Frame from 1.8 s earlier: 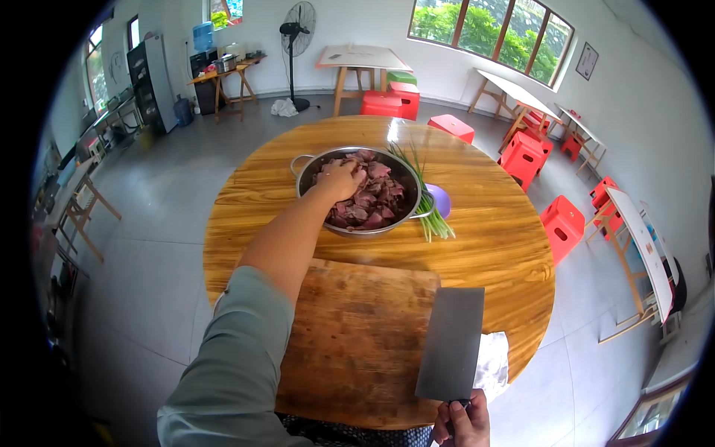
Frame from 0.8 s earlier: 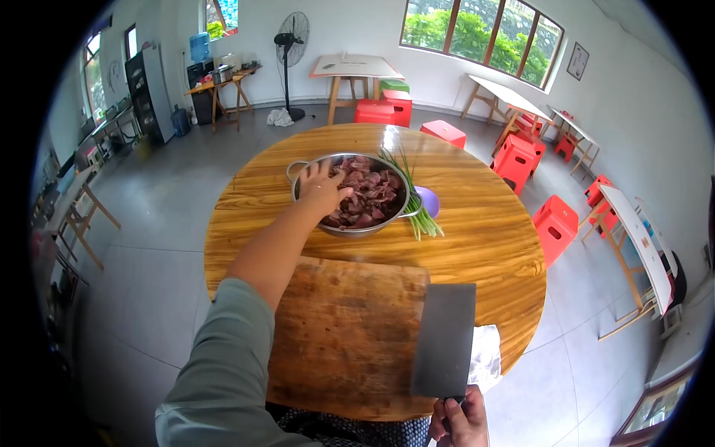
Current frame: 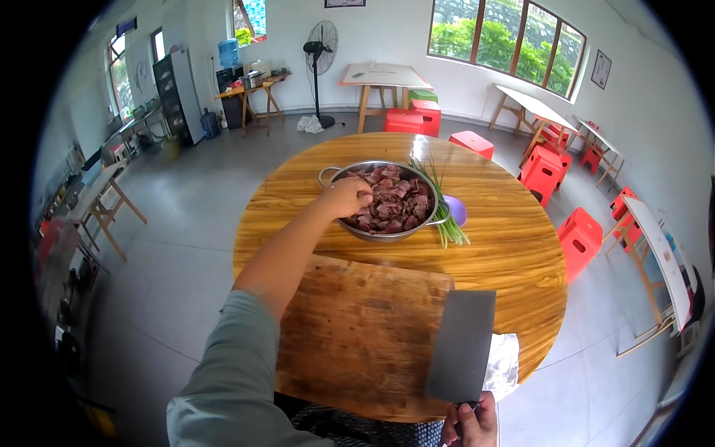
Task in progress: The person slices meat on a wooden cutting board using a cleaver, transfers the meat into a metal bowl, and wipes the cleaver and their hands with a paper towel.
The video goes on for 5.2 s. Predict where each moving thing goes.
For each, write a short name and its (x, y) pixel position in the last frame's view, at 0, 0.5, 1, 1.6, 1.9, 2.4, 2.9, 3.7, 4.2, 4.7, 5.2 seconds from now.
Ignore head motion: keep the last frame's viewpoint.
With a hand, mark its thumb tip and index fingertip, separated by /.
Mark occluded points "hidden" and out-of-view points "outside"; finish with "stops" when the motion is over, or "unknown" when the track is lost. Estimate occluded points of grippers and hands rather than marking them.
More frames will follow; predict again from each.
steel cleaver with dark handle: (461, 346) (460, 347) (462, 348) (460, 378) (518, 387) (540, 397) (500, 367) (539, 332) (588, 415) (510, 336) (427, 295)
white paper towel: (503, 363) (503, 363) (503, 363) (503, 363) (503, 363) (503, 363) (503, 363) (503, 363) (506, 368) (352, 343) (227, 407)
left hand: (369, 202)/(369, 189) (373, 203)/(372, 197) (392, 210)/(390, 188) (305, 259)/(371, 254) (366, 312)/(386, 295) (392, 305)/(429, 298) (217, 308)/(223, 282) (370, 380)/(383, 361) (510, 363)/(506, 358) (324, 324)/(355, 312) (208, 404)/(217, 390)
right hand: (463, 403)/(469, 402) (460, 403)/(466, 402) (461, 406)/(466, 399) (451, 436)/(455, 430) (493, 442)/(500, 435) outside (488, 421)/(496, 411) (527, 393)/(527, 391) outside (506, 401)/(509, 394) (442, 329)/(458, 330)

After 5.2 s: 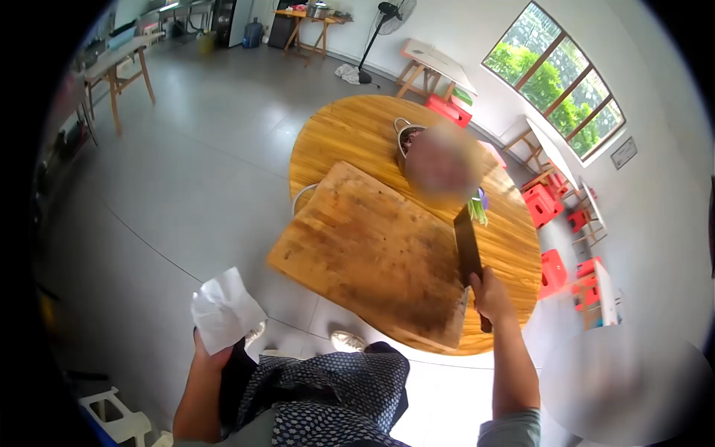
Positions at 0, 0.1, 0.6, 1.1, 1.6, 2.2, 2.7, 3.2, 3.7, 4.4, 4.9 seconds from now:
steel cleaver with dark handle: (467, 246) (452, 248) (318, 259) (295, 277) (262, 325) (355, 319) (442, 269) (312, 285) (292, 296) (450, 249) (353, 194)
white paper towel: (227, 310) (239, 313) (285, 303) (286, 309) (270, 318) (258, 314) (312, 334) (303, 324) (291, 325) (280, 314) (273, 305)
left hand: (205, 301)/(220, 287) (221, 304)/(237, 293) (289, 294)/(302, 285) (296, 303)/(306, 291) (256, 309)/(275, 300) (253, 319)/(263, 300) (305, 317)/(320, 310) (297, 307)/(312, 295) (284, 311)/(302, 301) unknown
right hand: (472, 276)/(480, 282) (457, 275)/(465, 276) (344, 317)/(356, 310) (319, 337)/(332, 335) (299, 382)/(310, 379) (385, 384)/(389, 386) (445, 310)/(454, 311) (341, 338)/(353, 334) (317, 357)/(330, 352) (453, 289)/(459, 288) (377, 228)/(383, 225)

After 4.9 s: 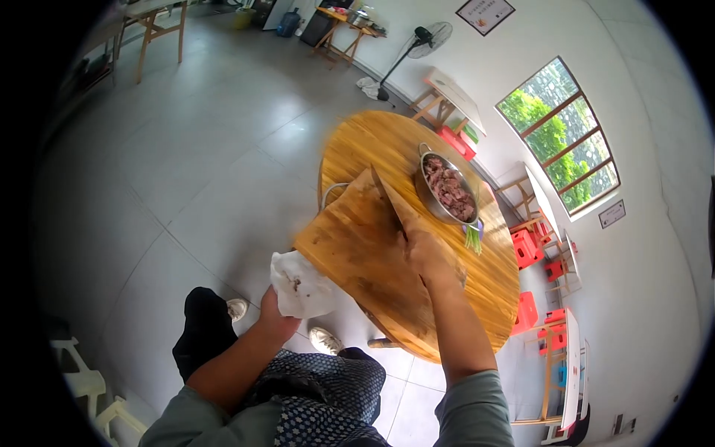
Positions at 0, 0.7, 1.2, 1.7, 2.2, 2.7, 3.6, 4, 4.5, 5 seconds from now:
steel cleaver with dark handle: (389, 201) (293, 270) (277, 267) (454, 288) (466, 280) (402, 290) (345, 285) (349, 307) (392, 309) (424, 235)
white paper towel: (302, 285) (285, 272) (276, 271) (302, 316) (330, 331) (348, 327) (330, 310) (313, 297) (304, 288) (301, 298)
left hand: (281, 272)/(301, 263) (277, 257)/(294, 248) (269, 271)/(285, 265) (286, 294)/(304, 293) (321, 322)/(333, 320) (335, 309)/(351, 309) (327, 307)/(336, 302) (307, 291)/(316, 283) (291, 279)/(297, 271) (281, 285)/(296, 280)
right hand: (404, 235)/(408, 233) (333, 312)/(343, 308) (301, 333)/(312, 331) (455, 335)/(455, 344) (469, 310)/(473, 314) (411, 335)/(416, 337) (345, 342)/(352, 348) (361, 363)/(366, 370) (409, 366)/(411, 370) (429, 264)/(437, 262)

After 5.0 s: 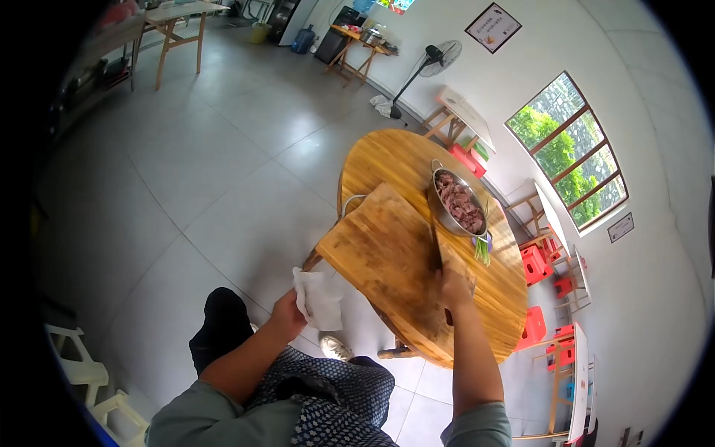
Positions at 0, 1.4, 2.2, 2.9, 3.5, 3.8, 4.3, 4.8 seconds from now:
steel cleaver with dark handle: (436, 244) (354, 288) (432, 317) (463, 287) (414, 202) (369, 225) (347, 262) (349, 289)
white paper towel: (318, 299) (331, 295) (329, 291) (307, 302) (308, 289) (313, 273) (307, 291) (322, 310)
left hand: (300, 286)/(314, 283) (330, 299)/(335, 283) (302, 281)/(327, 272) (286, 277)/(318, 282) (292, 279)/(310, 276) (298, 265)/(316, 261) (293, 284)/(313, 277) (326, 309)/(329, 294)
right hand: (440, 270)/(447, 269) (365, 339)/(369, 345) (441, 367)/(440, 358) (463, 327)/(461, 332) (421, 228)/(426, 229) (383, 251)/(387, 248) (373, 307)/(372, 314) (363, 342)/(368, 349)

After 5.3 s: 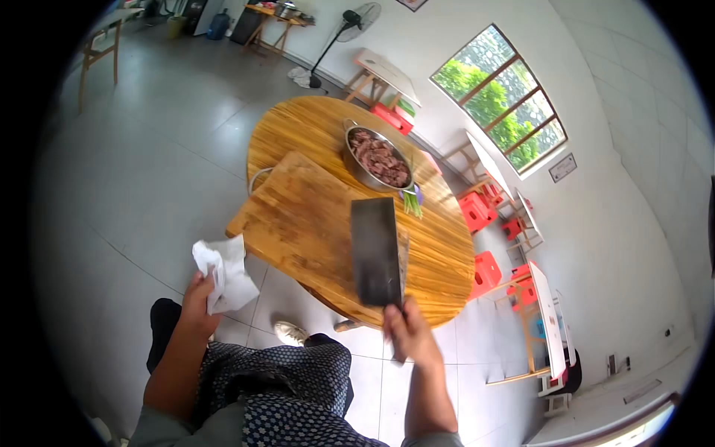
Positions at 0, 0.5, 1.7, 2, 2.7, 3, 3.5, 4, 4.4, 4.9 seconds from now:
steel cleaver with dark handle: (377, 251) (405, 234) (281, 263) (285, 279) (347, 276) (340, 284) (323, 307) (410, 294) (324, 273) (290, 268)
white paper towel: (226, 274) (261, 309) (270, 305) (272, 304) (292, 304) (289, 295) (279, 297) (296, 305) (295, 298) (268, 317)
left hand: (211, 270)/(217, 257) (248, 300)/(260, 295) unknown
right hand: (389, 309)/(391, 316) (415, 256)/(420, 259) (311, 305)/(319, 310) (308, 326)/(311, 335) (379, 313)/(388, 318) (372, 323)/(382, 327) (357, 351)/(366, 354) (409, 329)/(411, 337) (328, 323)/(339, 329) (306, 323)/(300, 324)

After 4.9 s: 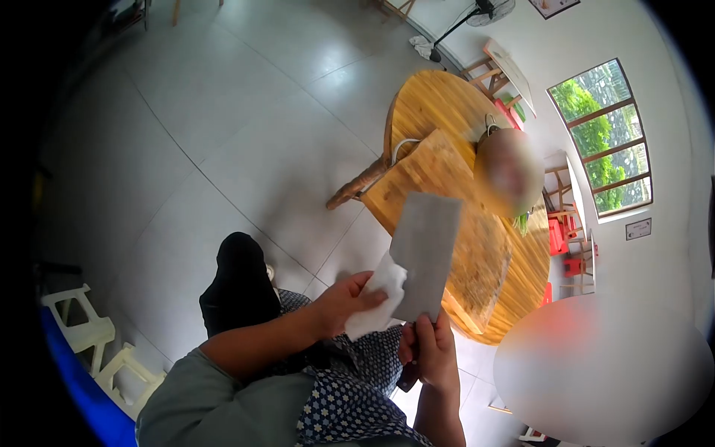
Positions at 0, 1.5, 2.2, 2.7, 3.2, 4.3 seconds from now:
steel cleaver with dark handle: (425, 257) (498, 341) (515, 364) (516, 338) (522, 352) (516, 342)
white paper towel: (378, 297) (454, 290) (480, 331) (420, 313) (428, 301) (420, 260)
left hand: (380, 289)/(390, 280) (443, 302)/(455, 291) (477, 333)/(486, 314) (412, 296)/(424, 302) (422, 302)/(435, 293) (410, 252)/(424, 230)
right hand: (423, 317)/(416, 316) (483, 377)/(477, 379) (494, 394)/(491, 390) (496, 375)/(493, 371) (503, 378)/(498, 378) (496, 371)/(491, 368)

